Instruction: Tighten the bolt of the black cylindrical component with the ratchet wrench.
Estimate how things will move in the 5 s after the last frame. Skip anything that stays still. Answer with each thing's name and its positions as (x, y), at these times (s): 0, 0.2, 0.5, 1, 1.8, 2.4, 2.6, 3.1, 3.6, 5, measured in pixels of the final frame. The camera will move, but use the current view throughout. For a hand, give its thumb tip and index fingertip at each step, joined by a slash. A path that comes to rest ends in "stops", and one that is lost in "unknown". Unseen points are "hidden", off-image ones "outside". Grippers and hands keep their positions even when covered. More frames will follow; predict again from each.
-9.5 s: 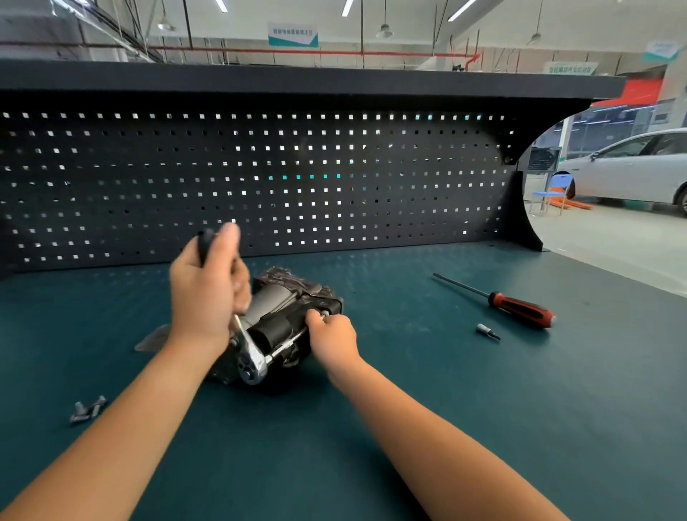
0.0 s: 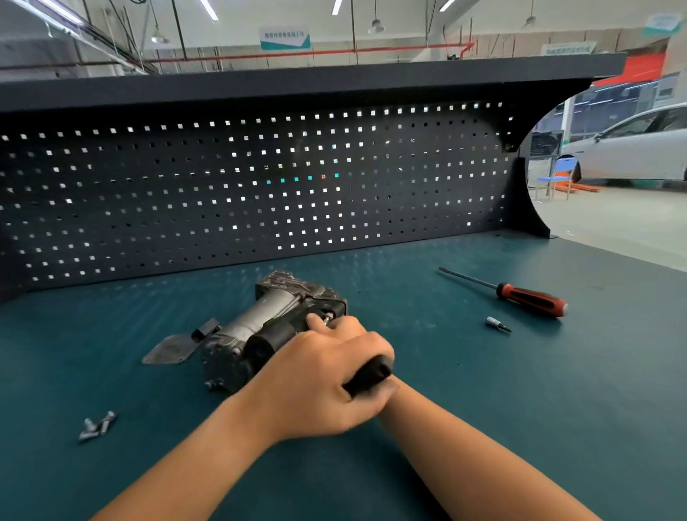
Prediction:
ratchet wrench with black handle: (327, 387) (279, 358) (221, 365) (225, 360) (316, 408) (211, 344) (211, 349) (306, 352) (302, 347) (210, 370)
left hand: (390, 385)/(388, 363) (326, 340)/(315, 309) (223, 313)/(211, 337) (280, 364)/(287, 385) (279, 374)/(288, 335) (264, 340)/(282, 366) (269, 344)/(281, 363) (296, 361)/(285, 328) (290, 361)/(279, 354) (274, 349)/(289, 380)

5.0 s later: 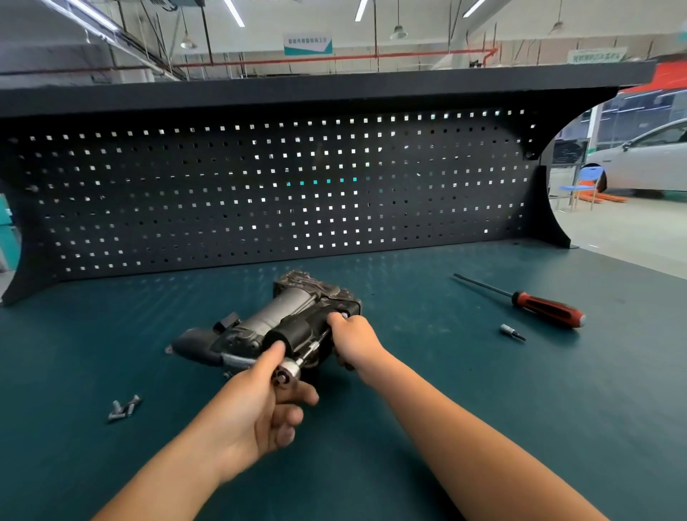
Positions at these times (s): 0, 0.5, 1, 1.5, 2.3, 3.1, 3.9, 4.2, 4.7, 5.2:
ratchet wrench with black handle: (231, 360) (335, 386) (232, 339) (322, 333) (301, 316) (334, 351) (340, 388) (238, 335) (328, 407) (266, 313)
left hand: (291, 343)/(304, 374) (305, 359)/(296, 347) (285, 340)/(288, 360) (312, 356)/(288, 358) (299, 347)/(281, 353) (317, 362)/(291, 360) (312, 366)/(290, 346) (285, 339)/(302, 383) (301, 364)/(290, 339) (295, 342)/(289, 389)
right hand: (331, 319)/(332, 336) (326, 316)/(328, 337) (333, 317)/(334, 337) (328, 318)/(332, 337) (329, 316)/(328, 337) (326, 317)/(329, 335) (327, 313)/(337, 340) (329, 317)/(338, 336) (320, 307)/(338, 339) (330, 318)/(337, 338)

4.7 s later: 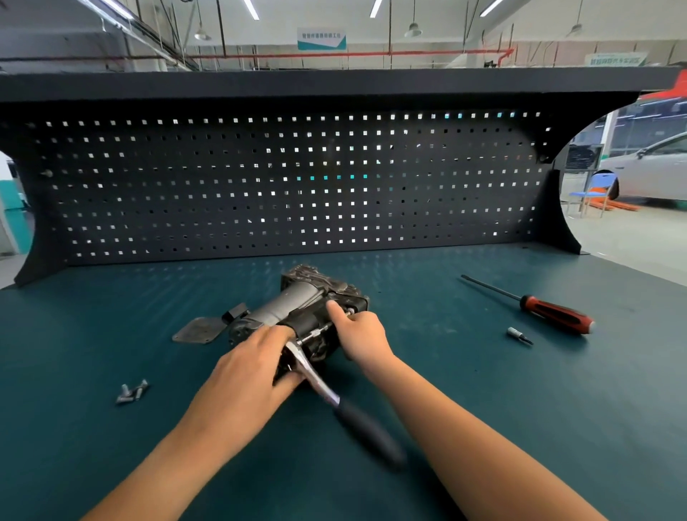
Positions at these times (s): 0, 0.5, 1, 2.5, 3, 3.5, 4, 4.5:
ratchet wrench with black handle: (334, 401) (275, 305) (305, 322) (235, 355) (356, 388) (239, 340) (336, 409) (242, 324)
left hand: (308, 357)/(299, 331) (303, 335)/(295, 382) (316, 352)/(305, 361) (283, 330)/(293, 354) (324, 395)/(317, 376) (291, 330)/(300, 352) (314, 368)/(318, 340) (296, 328)/(304, 343)
right hand: (327, 301)/(345, 334) (337, 314)/(344, 333) (335, 313)/(340, 332) (337, 314)/(340, 330) (338, 305)/(342, 335) (337, 313)/(341, 334) stops

